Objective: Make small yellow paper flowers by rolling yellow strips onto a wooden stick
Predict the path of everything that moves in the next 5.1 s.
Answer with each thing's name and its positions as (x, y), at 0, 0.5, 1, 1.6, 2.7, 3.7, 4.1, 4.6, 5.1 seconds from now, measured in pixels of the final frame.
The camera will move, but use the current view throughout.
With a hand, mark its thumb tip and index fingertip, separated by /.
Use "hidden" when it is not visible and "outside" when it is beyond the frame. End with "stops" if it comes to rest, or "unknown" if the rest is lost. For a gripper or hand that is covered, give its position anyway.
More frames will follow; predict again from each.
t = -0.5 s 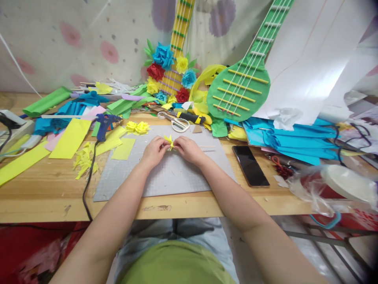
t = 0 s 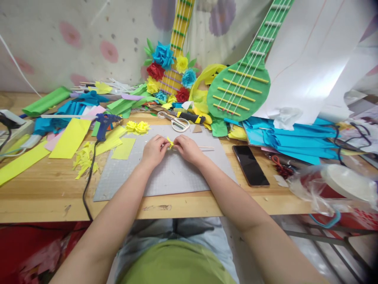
thin wooden stick: (200, 148) (201, 155) (200, 153) (200, 153) (199, 141) (188, 119) (189, 122) (190, 125) (192, 127)

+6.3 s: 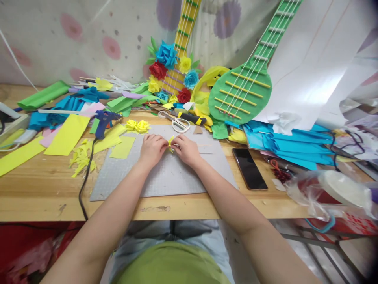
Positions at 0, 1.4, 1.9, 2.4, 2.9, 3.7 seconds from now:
yellow paper flower: (171, 143) (171, 145) (168, 139) (166, 139) stops
thin wooden stick: (199, 145) (199, 149) (199, 153) (199, 157) stops

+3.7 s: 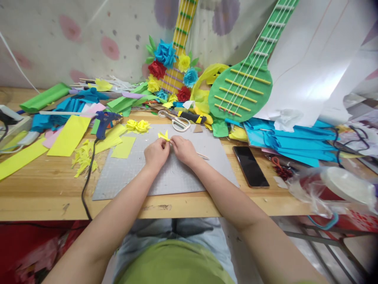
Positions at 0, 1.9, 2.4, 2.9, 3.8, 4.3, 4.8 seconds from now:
yellow paper flower: (164, 137) (167, 142) (167, 142) (168, 141) (170, 147) stops
thin wooden stick: (198, 154) (202, 145) (202, 144) (202, 144) (200, 146) stops

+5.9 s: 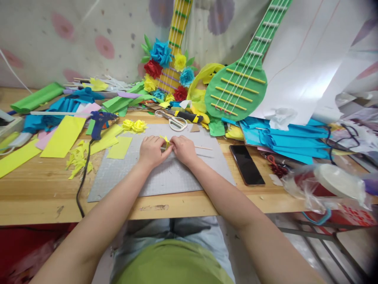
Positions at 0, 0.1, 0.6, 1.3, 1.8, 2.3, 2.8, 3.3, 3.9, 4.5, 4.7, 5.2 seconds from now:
yellow paper flower: (166, 141) (165, 140) (164, 135) (162, 136) (161, 138) (157, 137) (166, 140) (169, 141) (171, 140) (170, 140) (166, 141) (170, 138)
thin wooden stick: (197, 148) (197, 147) (195, 151) hidden hidden (168, 146) (173, 140) (173, 141) (184, 148) (196, 155) (201, 158) (198, 149)
left hand: (170, 147)/(165, 147) (171, 147)/(166, 148) (166, 142)/(163, 143) (164, 142)/(162, 145) (163, 143)/(160, 146) (154, 139)/(154, 140) (161, 141)/(162, 140) (163, 142)/(166, 139) (172, 149)/(169, 142) (165, 145)/(164, 140) (166, 145)/(162, 137) (163, 146)/(163, 134)

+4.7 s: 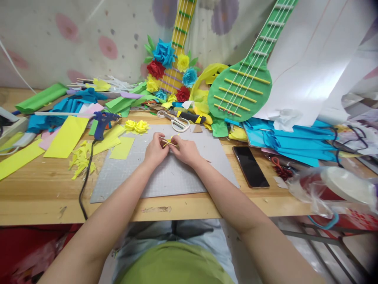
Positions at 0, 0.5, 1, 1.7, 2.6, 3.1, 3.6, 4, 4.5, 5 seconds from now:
thin wooden stick: (204, 159) (201, 150) (201, 152) (202, 152) (200, 150) stops

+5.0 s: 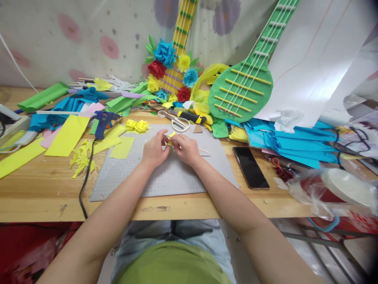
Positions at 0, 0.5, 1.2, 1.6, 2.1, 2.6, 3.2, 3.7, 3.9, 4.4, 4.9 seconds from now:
thin wooden stick: (200, 150) (200, 152) (200, 153) (201, 153) (201, 153) (202, 152) (206, 155) (206, 155) (206, 152) (207, 145) (206, 142)
left hand: (167, 146)/(167, 132) (167, 143)/(166, 132) (167, 143)/(164, 130) (167, 143)/(164, 130) (166, 144)/(164, 130) (168, 145)/(165, 130) (169, 149)/(168, 134) (171, 147)/(164, 135) (172, 149)/(164, 134) stops
right hand: (175, 143)/(168, 141) (176, 144)/(169, 141) (176, 144)/(169, 141) (175, 144)/(169, 141) (175, 144)/(169, 142) (177, 143)/(172, 142) (178, 148)/(173, 148) (178, 147)/(174, 145) (178, 146)/(176, 145) (180, 148)/(179, 148) (174, 150)/(178, 149)

